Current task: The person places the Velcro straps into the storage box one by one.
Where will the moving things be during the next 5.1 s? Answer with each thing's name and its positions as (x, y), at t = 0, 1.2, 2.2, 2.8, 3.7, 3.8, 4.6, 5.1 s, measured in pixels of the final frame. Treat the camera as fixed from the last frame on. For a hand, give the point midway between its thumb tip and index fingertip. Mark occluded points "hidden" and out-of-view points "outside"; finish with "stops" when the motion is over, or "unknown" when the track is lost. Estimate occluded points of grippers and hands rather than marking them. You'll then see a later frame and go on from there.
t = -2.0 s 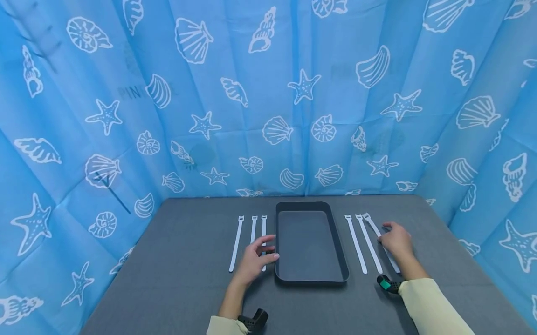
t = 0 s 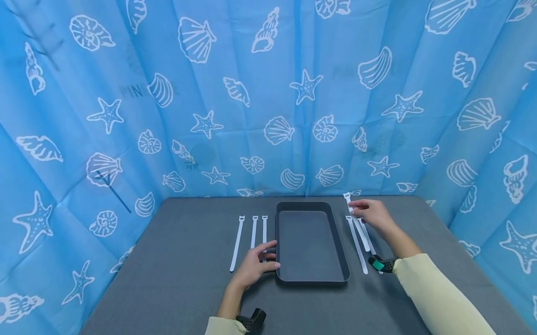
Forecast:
white Velcro strap: (357, 223) (311, 232) (291, 241) (284, 241) stops
right hand: (356, 208) (315, 220) (296, 228) (289, 229) (289, 230) (289, 230) (295, 227) (311, 214)

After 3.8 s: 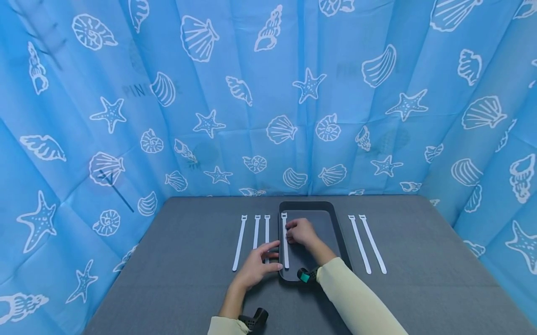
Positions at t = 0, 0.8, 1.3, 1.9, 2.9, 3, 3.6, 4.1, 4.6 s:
right hand: (292, 229) (298, 226) (314, 214) (343, 212) (369, 228) (370, 229) (376, 230) (375, 229) (374, 222)

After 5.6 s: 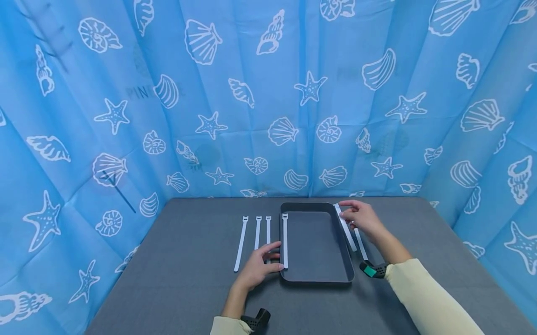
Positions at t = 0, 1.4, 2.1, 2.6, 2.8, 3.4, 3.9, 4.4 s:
white Velcro strap: (346, 227) (312, 238) (306, 242) (304, 242) (300, 241) (292, 242) stops
right hand: (346, 208) (315, 220) (310, 228) (306, 228) (304, 228) (297, 228) (299, 226) (309, 220)

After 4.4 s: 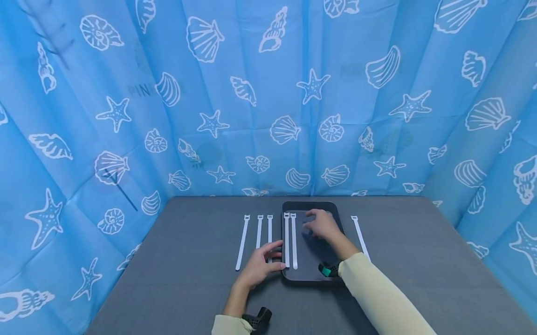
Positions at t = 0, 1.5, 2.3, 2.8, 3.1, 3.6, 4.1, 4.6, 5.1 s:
white Velcro strap: (363, 244) (363, 244) (364, 246) (363, 247) (364, 246) (353, 236) (339, 232) (322, 236) (310, 240)
right hand: (311, 220) (362, 221) (368, 225) (362, 227) (359, 224) (352, 213) (338, 207) (324, 213) (316, 219)

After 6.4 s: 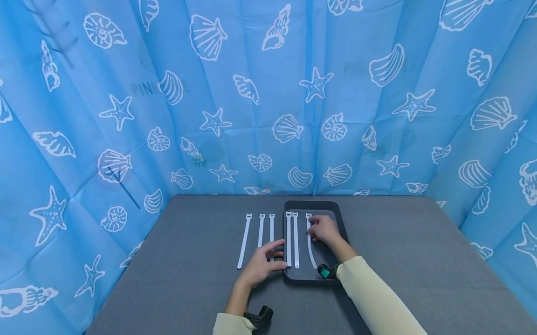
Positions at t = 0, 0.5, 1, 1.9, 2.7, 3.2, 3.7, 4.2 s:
right hand: (315, 224) (313, 224) (310, 223) (308, 223) (312, 224) (328, 220) (342, 219) (351, 224)

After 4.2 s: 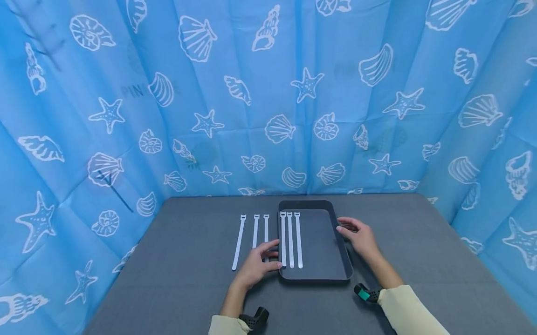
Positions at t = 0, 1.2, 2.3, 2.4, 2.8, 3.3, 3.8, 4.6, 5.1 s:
white Velcro strap: (238, 242) (238, 242) (238, 242) (238, 242) (239, 243) (239, 242) (239, 243) (253, 228) (275, 222)
left hand: (286, 251) (278, 240) (251, 232) (250, 232) (246, 232) (246, 234) (247, 236) (260, 221) (280, 215)
right hand: (344, 223) (344, 229) (345, 231) (345, 231) (347, 236) stops

